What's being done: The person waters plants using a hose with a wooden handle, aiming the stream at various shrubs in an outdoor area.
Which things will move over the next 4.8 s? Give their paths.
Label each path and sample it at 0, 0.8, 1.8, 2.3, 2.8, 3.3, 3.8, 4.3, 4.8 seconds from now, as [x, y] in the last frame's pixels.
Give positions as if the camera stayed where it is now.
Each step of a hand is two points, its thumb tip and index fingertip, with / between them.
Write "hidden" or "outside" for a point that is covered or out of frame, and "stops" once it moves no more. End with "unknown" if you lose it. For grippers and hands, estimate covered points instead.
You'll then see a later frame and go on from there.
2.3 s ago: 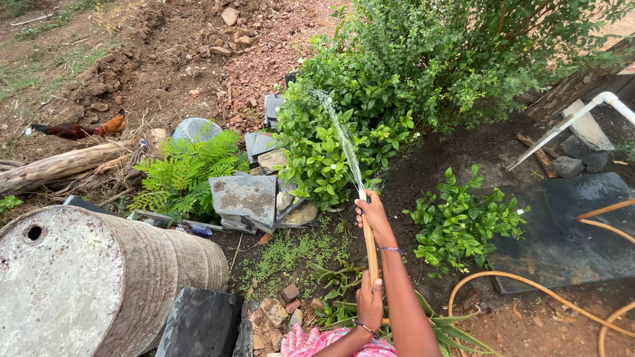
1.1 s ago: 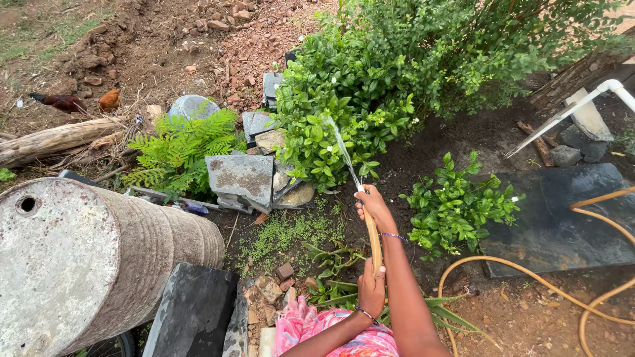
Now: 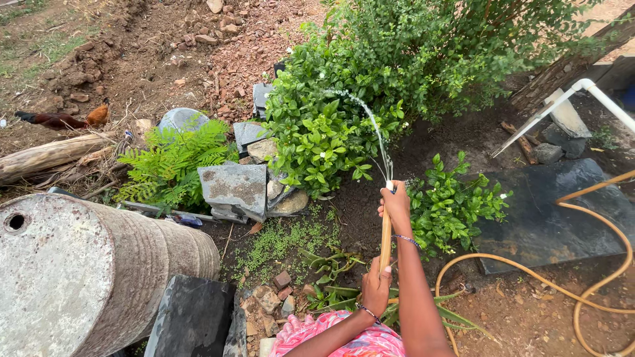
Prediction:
orange garden hose with white nozzle: [386, 237] [416, 253] [441, 274] [446, 263] [437, 260] [427, 254] [424, 252] [432, 256] [428, 257]
left hand: [388, 265]/[390, 259] [418, 286]/[419, 276] [453, 313]/[447, 300] [437, 242]/[417, 226] [427, 228]/[415, 217] [429, 246]/[411, 231] [426, 250]/[431, 253] [460, 275]/[456, 273] [455, 273]/[445, 271]
right hand: [383, 190]/[388, 185] [411, 200]/[418, 193] [419, 221]/[419, 210] [428, 209]/[429, 196] [427, 207]/[428, 197] [415, 212]/[417, 202] stops

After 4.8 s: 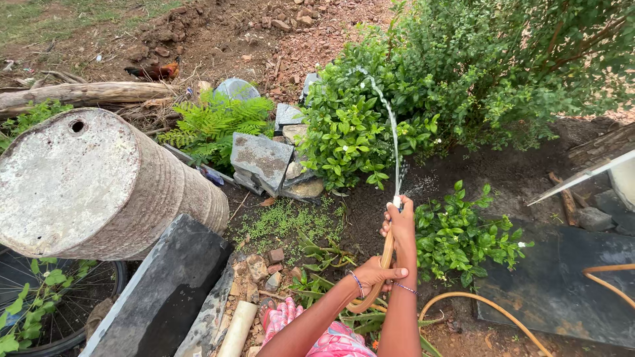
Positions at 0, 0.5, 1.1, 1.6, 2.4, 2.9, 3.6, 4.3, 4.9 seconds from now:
orange garden hose with white nozzle: [388, 249] [391, 249] [396, 251] [398, 252] [396, 258] [370, 232] [345, 225] [347, 224] [351, 222]
left hand: [407, 270]/[402, 270] [410, 271]/[408, 273] [413, 273]/[413, 273] [416, 275]/[406, 278] [414, 278]/[409, 281] [369, 250]/[372, 261] [338, 242]/[341, 256] [343, 240]/[342, 256] [347, 236]/[350, 252]
right hand: [389, 204]/[394, 198] [390, 203]/[395, 199] [397, 204]/[402, 199] [402, 207]/[408, 202] [399, 212]/[406, 206] [380, 189]/[389, 184] [353, 180]/[360, 181] [350, 188]/[362, 179] [349, 186]/[360, 176]

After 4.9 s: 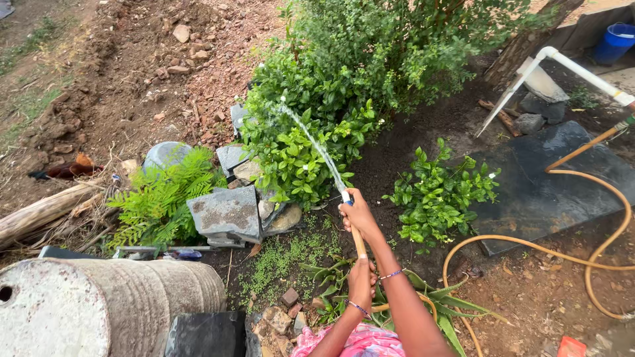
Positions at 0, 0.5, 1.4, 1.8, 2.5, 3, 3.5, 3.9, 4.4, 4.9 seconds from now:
orange garden hose with white nozzle: [358, 241] [362, 237] [340, 238] [339, 244] [340, 247] [342, 244] [344, 246] [340, 244] [325, 251] [324, 256]
left hand: [362, 256]/[372, 270] [366, 256]/[372, 266] [338, 249]/[349, 258] [339, 256]/[350, 265] [339, 259]/[349, 268] [339, 258]/[349, 269] [343, 258]/[352, 269] [338, 257]/[348, 266] [322, 260]/[331, 270] [320, 269]/[330, 278]
right hand: [340, 208]/[343, 193] [347, 202]/[354, 191] [326, 198]/[333, 186] [322, 210]/[325, 196] [328, 211]/[335, 202] [332, 208]/[339, 198] [332, 209]/[339, 199] [329, 209]/[336, 200] [317, 218]/[323, 209] [317, 223]/[325, 216]

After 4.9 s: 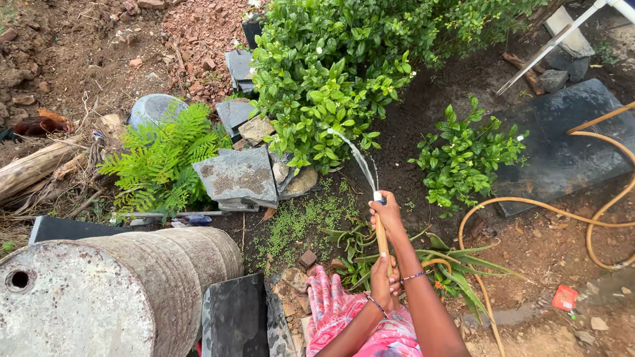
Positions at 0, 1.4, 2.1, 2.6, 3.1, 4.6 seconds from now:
orange garden hose with white nozzle: [382, 239] [423, 248] [450, 252] [462, 253] [462, 249] [452, 228]
left hand: [382, 254]/[393, 264] [424, 268]/[434, 280] [453, 272]/[462, 284] [467, 274]/[478, 286] [466, 265]/[476, 275] [449, 242]/[459, 256]
right hand: [370, 203]/[376, 194] [408, 206]/[413, 194] [437, 209]/[438, 196] [447, 211]/[446, 196] [449, 210]/[447, 194] [444, 190]/[447, 175]

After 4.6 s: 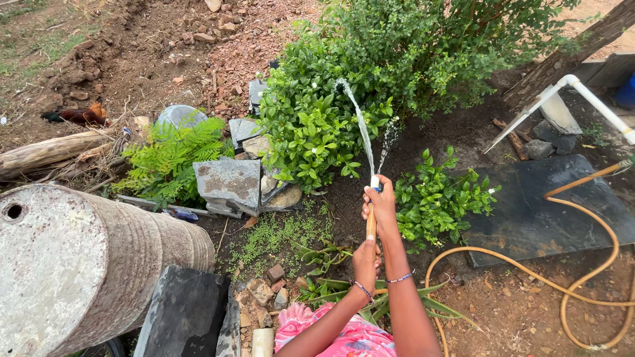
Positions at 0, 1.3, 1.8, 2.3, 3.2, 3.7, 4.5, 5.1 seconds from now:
orange garden hose with white nozzle: [371, 225] [361, 218] [360, 220] [359, 218] [351, 217] [352, 215] [348, 201] [345, 204]
left hand: [368, 238]/[376, 254] [356, 230]/[362, 246] [354, 231]/[361, 247] [355, 230]/[361, 247] [345, 231]/[355, 246] [346, 228]/[354, 244] [344, 213]/[353, 229] [341, 215]/[349, 230]
right hand: [366, 189]/[373, 178] [363, 182]/[375, 174] [362, 182]/[374, 173] [361, 183]/[372, 174] [350, 183]/[361, 172] [351, 180]/[362, 170] [346, 165]/[356, 154] [342, 170]/[351, 160]

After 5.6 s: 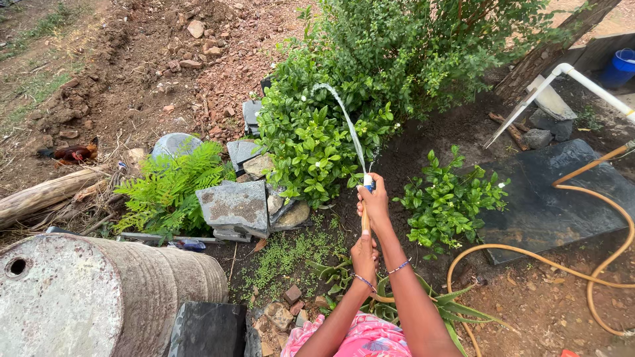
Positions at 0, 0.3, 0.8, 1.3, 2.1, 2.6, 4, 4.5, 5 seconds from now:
left hand: [363, 233]/[373, 247] [361, 233]/[372, 248] [361, 235]/[371, 250] [359, 237]/[368, 251] [356, 240]/[364, 254] [356, 240]/[365, 254] [367, 241]/[375, 255] [370, 242]/[378, 257] [374, 242]/[382, 258]

